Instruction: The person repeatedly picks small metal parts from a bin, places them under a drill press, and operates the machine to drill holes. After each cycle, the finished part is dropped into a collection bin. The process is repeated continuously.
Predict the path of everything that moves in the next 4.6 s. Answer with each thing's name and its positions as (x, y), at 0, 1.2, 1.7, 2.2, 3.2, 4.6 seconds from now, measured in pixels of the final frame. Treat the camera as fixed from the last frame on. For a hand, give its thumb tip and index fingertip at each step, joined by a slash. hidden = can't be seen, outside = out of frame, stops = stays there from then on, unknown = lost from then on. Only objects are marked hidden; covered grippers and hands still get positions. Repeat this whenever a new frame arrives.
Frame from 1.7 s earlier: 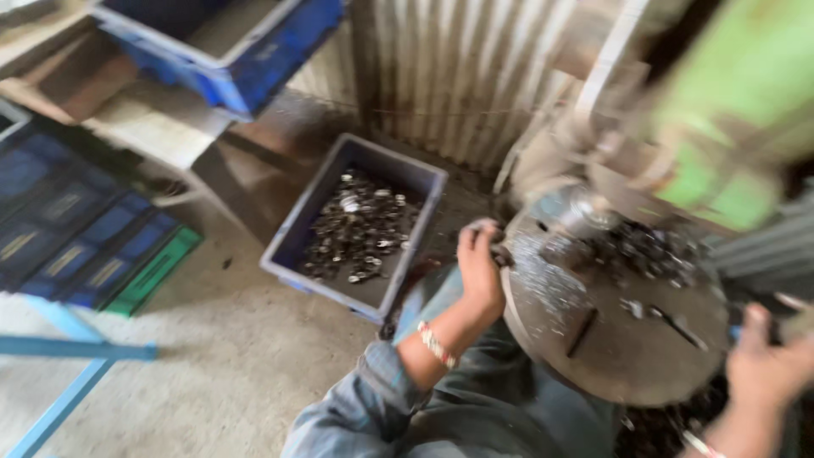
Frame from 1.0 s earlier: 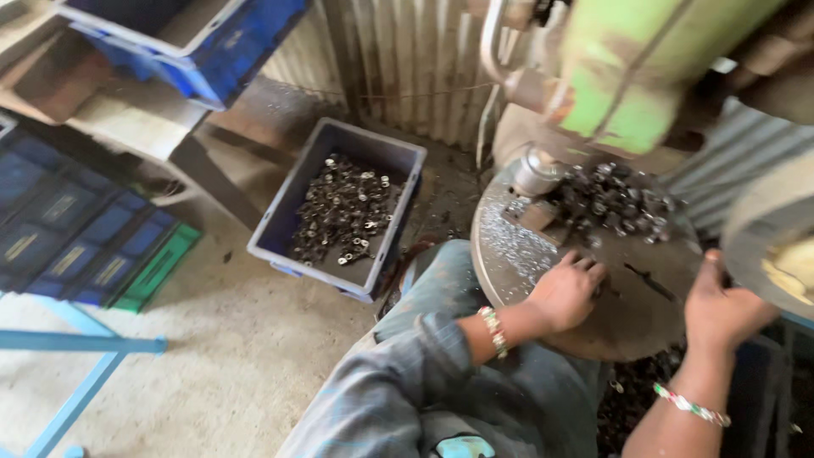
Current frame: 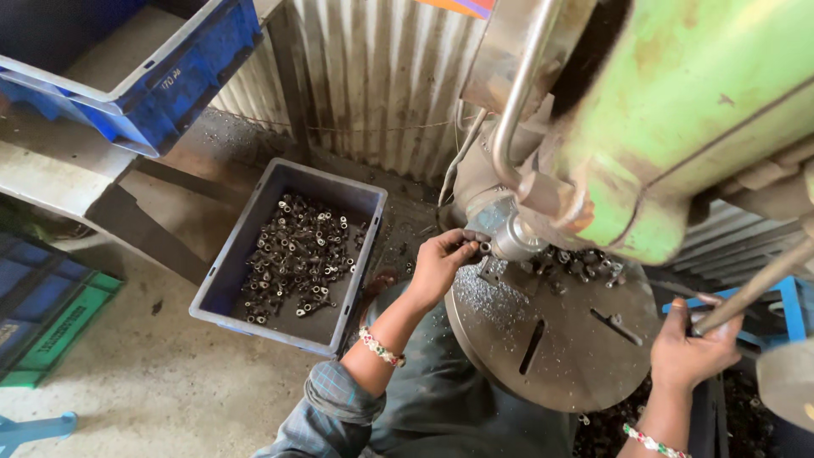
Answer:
drill press feed lever: (755, 288) (749, 277) (745, 290) (718, 279) (655, 254) (679, 249)
small metal eyelet part: (483, 248) (468, 239) (479, 253) (482, 246) hidden hidden
bunch of small dark metal parts: (582, 265) (582, 265) (582, 265) (582, 265) (571, 240) (564, 301)
left hand: (477, 245)/(484, 240) (466, 225)/(456, 238) (480, 242)/(474, 251) (487, 225)/(480, 238) (611, 278)/(614, 241) (566, 327)/(576, 299)
right hand: (678, 302)/(699, 303) (682, 309)/(677, 304) (691, 287)/(684, 286) (659, 222)/(655, 223) (638, 301)/(661, 294) (645, 297)/(676, 302)

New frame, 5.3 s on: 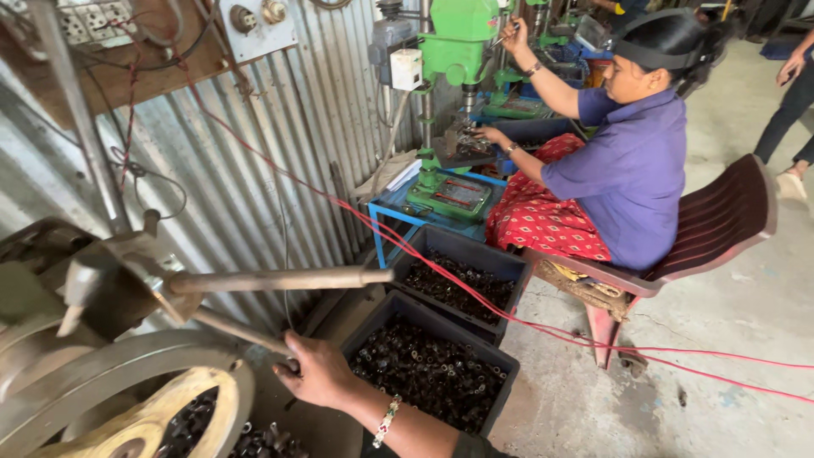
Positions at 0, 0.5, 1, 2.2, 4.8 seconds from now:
drill press feed lever: (239, 331) (271, 300) (297, 275) (297, 272) hidden
bunch of small dark metal parts: (265, 443) outside stops
left hand: (270, 419)/(261, 415) outside outside outside outside
right hand: (272, 367)/(284, 340) (310, 342)/(303, 315) (301, 328)/(306, 311) (300, 310)/(297, 314) (330, 330)/(338, 313)

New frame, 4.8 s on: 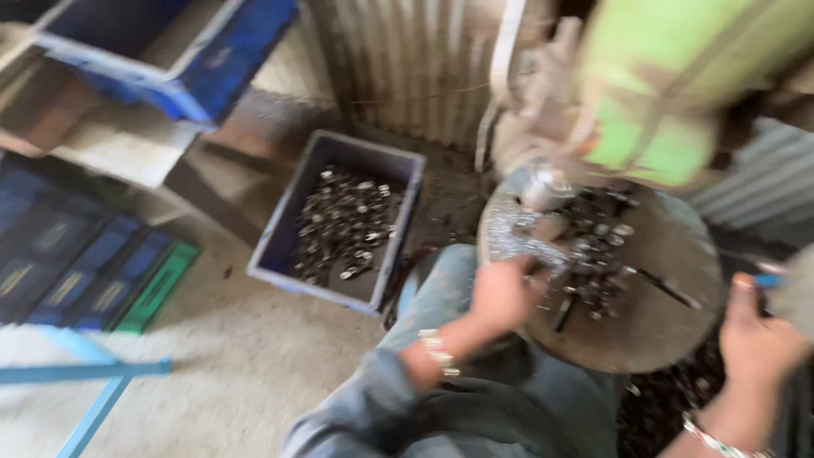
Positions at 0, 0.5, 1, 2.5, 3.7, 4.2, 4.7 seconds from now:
small metal eyelet part: (539, 275) (568, 246) (491, 213) (492, 182) (539, 199) (490, 180) hidden
left hand: (539, 272)/(529, 262) (569, 267)/(563, 259) (484, 204)/(487, 198) (487, 172)/(483, 189) (540, 187)/(540, 197) (469, 164)/(480, 170) (670, 315)/(653, 291)

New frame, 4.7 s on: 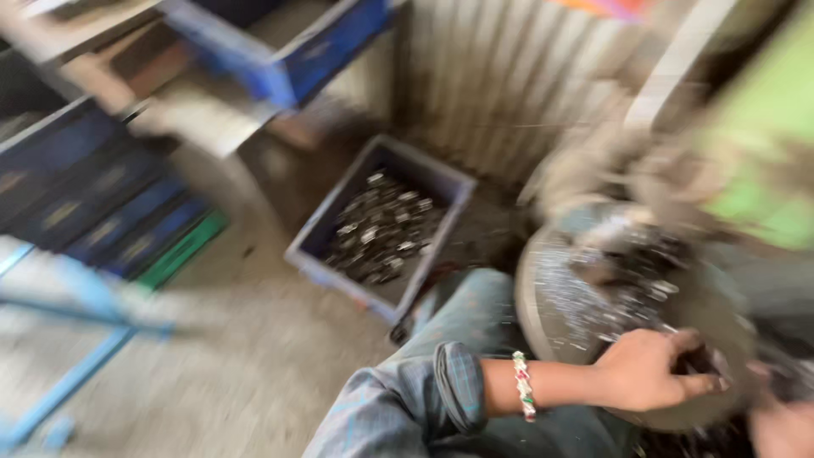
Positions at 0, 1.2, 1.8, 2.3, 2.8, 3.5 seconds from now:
left hand: (705, 383)/(689, 356) (764, 373)/(791, 348) (736, 360)/(763, 351) (748, 373)/(778, 370) (773, 384)/(808, 388) (779, 391)/outside

